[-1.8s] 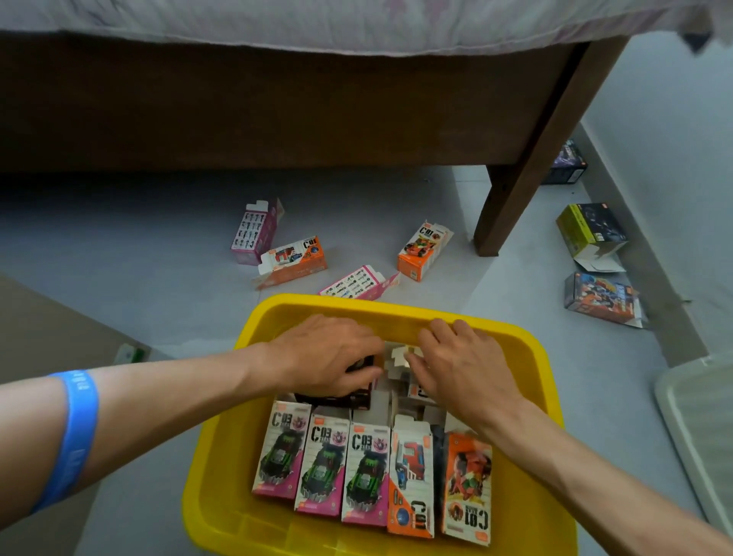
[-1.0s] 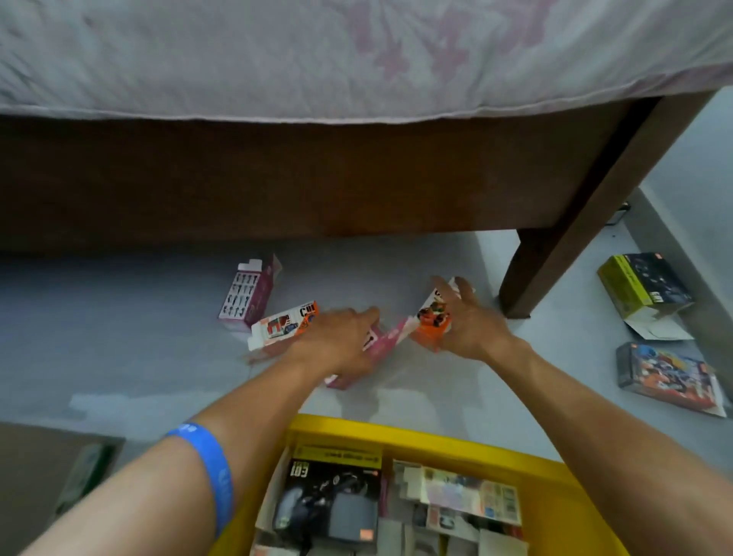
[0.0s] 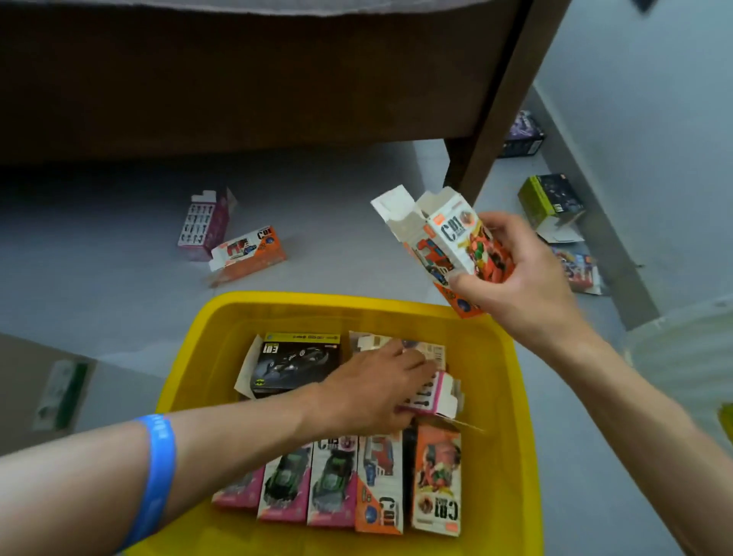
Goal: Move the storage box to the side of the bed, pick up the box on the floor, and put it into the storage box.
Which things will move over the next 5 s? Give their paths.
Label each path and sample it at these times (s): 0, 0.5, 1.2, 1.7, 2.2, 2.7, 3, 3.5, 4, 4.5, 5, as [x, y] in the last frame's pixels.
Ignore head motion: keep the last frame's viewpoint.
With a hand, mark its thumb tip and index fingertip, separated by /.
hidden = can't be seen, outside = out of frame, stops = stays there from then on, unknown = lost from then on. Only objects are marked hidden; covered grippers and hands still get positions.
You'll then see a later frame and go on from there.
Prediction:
pink toy car box: [431, 393] [426, 392] [390, 327] stops
orange C01 toy box: [458, 250] [439, 322] [219, 482] [225, 422] stops
pink toy car box: [204, 224] [204, 224] [204, 224] [204, 224] [204, 224] [219, 238] [225, 233] [307, 352] [304, 248] [320, 403] [283, 424]
orange C01 toy box: [246, 253] [246, 253] [246, 253] [246, 253] [246, 253] [285, 279] [307, 252] [393, 225] [415, 247] [365, 382] [346, 400]
left hand: [425, 416]/[439, 359] [403, 416]/[419, 365] [220, 448]/[198, 461] [207, 249]/[196, 226] [211, 267]/[200, 252] [225, 263]/[201, 241] [235, 244]/[216, 226] [302, 365]/[306, 330] [295, 297]/[285, 234] [332, 395]/[313, 355] [333, 369]/[313, 359]
right hand: [449, 277]/[468, 223] [420, 355]/[445, 294] [235, 485]/[256, 412] [228, 271]/[222, 259] [263, 263]/[228, 228] [277, 284]/[292, 257] [305, 250]/[317, 244] [390, 225]/[397, 233] [388, 258]/[418, 225] [346, 362]/[376, 319] [354, 382]/[351, 339]

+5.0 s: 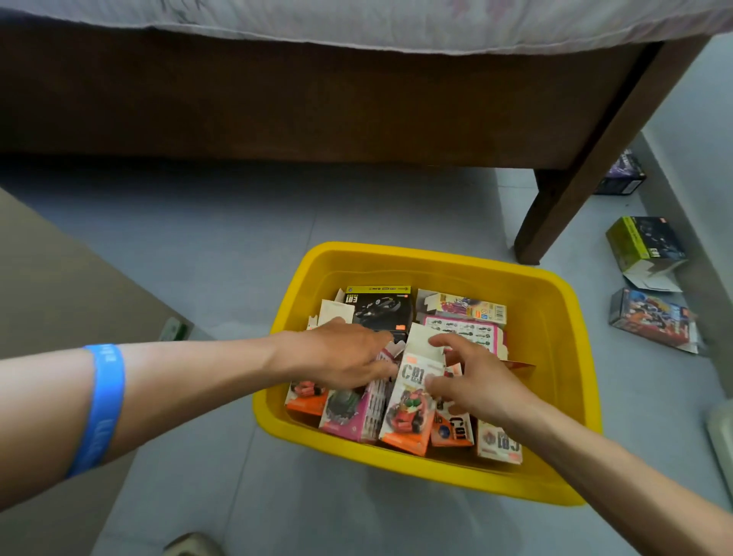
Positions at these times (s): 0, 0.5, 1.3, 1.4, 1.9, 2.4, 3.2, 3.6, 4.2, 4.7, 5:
pink toy car box: [355, 407] [354, 400] [355, 386] [350, 363] stops
orange C01 toy box: [412, 399] [412, 399] [406, 398] [405, 384] stops
colorful robot toy box: [652, 318] [652, 318] [652, 318] [652, 318] [652, 318] [639, 318] [624, 241] [368, 283] [355, 278] stops
left hand: [406, 367]/[385, 356] [392, 375]/[394, 359] [368, 347]/[373, 320] [401, 318]/[404, 299] [518, 312]/[551, 289] [576, 284]/[565, 272] [442, 232]/[450, 231] [360, 202]/[372, 199] [593, 298]/[601, 265] [637, 245]/[650, 190] [654, 211]/[673, 149]
right hand: [423, 384]/[424, 344] [415, 375]/[423, 376] [412, 347]/[431, 316] [448, 320]/[460, 301] [562, 340]/[575, 293] [648, 344]/[663, 301] [599, 247]/[646, 222] [362, 307]/[368, 250] [657, 311]/[689, 268] [658, 268]/[691, 241] [690, 216]/[718, 182]

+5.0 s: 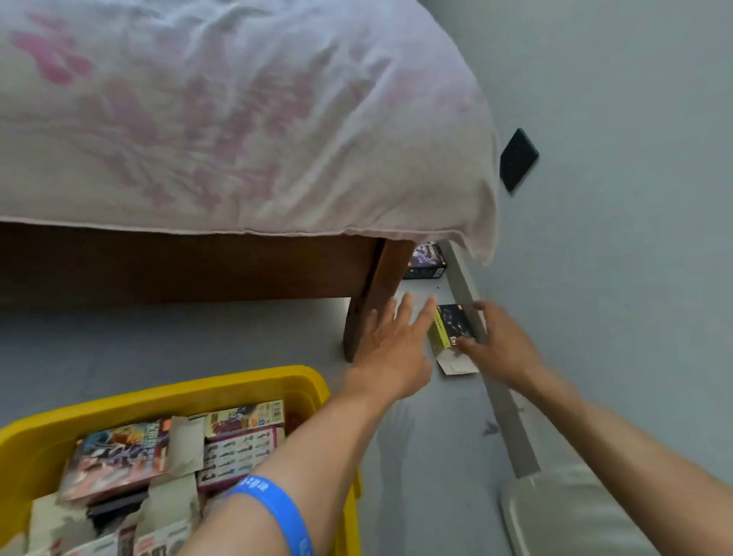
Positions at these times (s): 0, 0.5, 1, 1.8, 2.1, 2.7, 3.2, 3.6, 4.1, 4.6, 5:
black and lime toy box: [451, 329] [447, 324] [435, 339] [417, 333] [423, 341] [415, 365] [235, 504] [287, 540] [280, 555] [275, 525] [275, 525]
purple and black toy box: [425, 260] [425, 260] [425, 260] [422, 260] [427, 291] [432, 347] [393, 413] [298, 470] [235, 479] [236, 467] [248, 447]
left hand: [422, 348]/[429, 291] [420, 364]/[441, 314] [428, 351]/[445, 297] [426, 344]/[418, 294] [433, 358]/[422, 308] [419, 396]/[405, 333] [264, 546]/[237, 407] outside/[257, 500] outside/[275, 493] [164, 519]/[173, 501] [225, 450]/[222, 434]
right hand: [454, 341]/[472, 305] [445, 340]/[464, 319] [440, 353]/[435, 316] [412, 280]/[423, 249] [419, 314]/[427, 278] [426, 376]/[437, 350] [380, 442]/[412, 383] [311, 512]/[316, 388] [283, 503]/[233, 420] [259, 469]/[234, 403] [268, 418]/[278, 358]

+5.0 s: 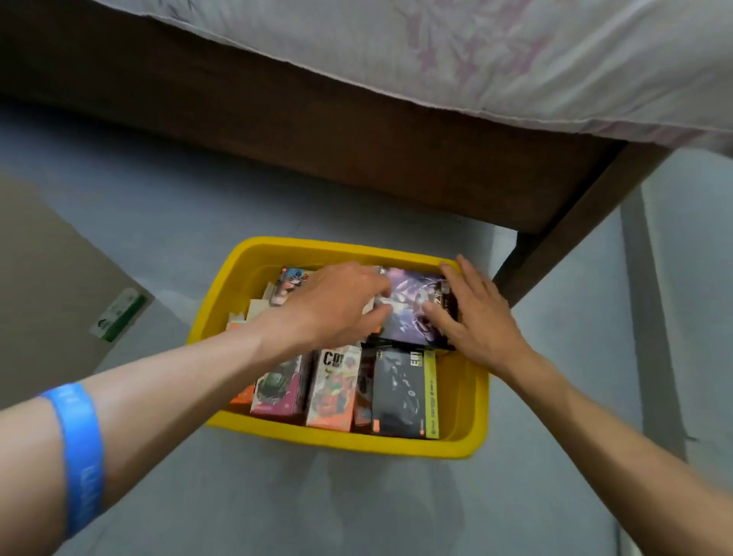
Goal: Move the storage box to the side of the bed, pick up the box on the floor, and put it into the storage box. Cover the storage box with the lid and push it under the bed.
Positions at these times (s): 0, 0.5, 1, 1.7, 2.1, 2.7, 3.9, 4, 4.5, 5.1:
yellow storage box: [344, 346] [327, 348] [438, 348] [429, 387] [391, 512] [391, 512] [391, 512] [391, 512] [391, 512] [372, 488]
white lid with yellow handle: outside outside outside outside [677, 462] [424, 397] [436, 394] [461, 402] [472, 408] [413, 373]
purple and black toy box: [412, 306] [623, 463] [623, 463] [623, 463] hidden hidden hidden hidden hidden hidden
left hand: [392, 302]/[388, 295] [501, 474]/[467, 429] [598, 530]/[587, 491] outside [572, 459]/[517, 359] [293, 369]/[299, 354] [397, 416]/[392, 362] [322, 380]/[291, 333] [303, 371]/[286, 392] [296, 527]/[316, 424]
right hand: [424, 301]/[441, 262] [511, 474]/[523, 430] outside outside outside [577, 498]/[604, 476] [408, 453]/[428, 393] [338, 453]/[361, 383] [331, 449]/[358, 378] outside/[477, 483]

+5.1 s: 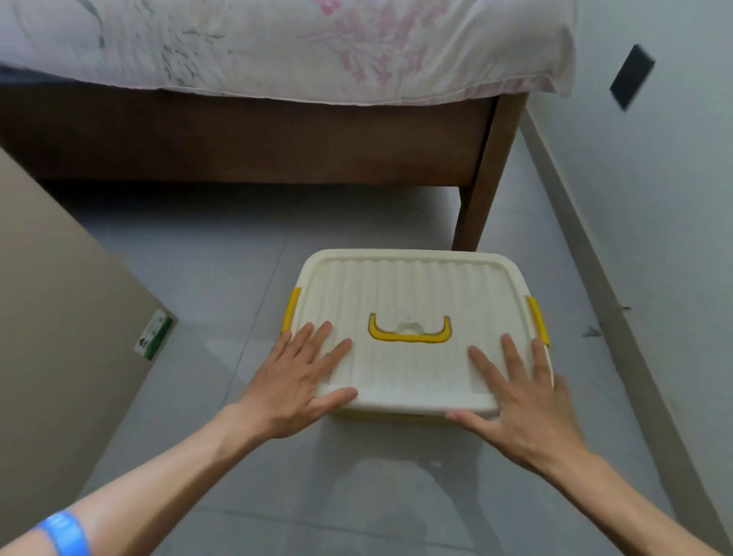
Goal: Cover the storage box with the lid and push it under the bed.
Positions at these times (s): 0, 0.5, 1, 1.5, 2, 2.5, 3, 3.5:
yellow storage box: [401, 417] [373, 334] [378, 311] [377, 292] [376, 280] [377, 256] [379, 239] [376, 232]
white lid with yellow handle: [412, 330] [369, 253] [360, 222] [364, 216] [368, 209] [371, 201] [374, 195] [370, 193]
left hand: [349, 390]/[345, 337] [314, 304]/[316, 273] [310, 280]/[285, 253] [336, 244]/[298, 228] [365, 266]/[349, 231] [353, 249]/[338, 211] [360, 230]/[344, 194] [355, 223]/[342, 189]
right hand: [449, 409]/[469, 346] [402, 306]/[422, 281] [416, 281]/[434, 245] [415, 250]/[457, 233] [384, 268]/[392, 230] [386, 256]/[390, 211] [382, 242]/[393, 196] [371, 228]/[387, 188]

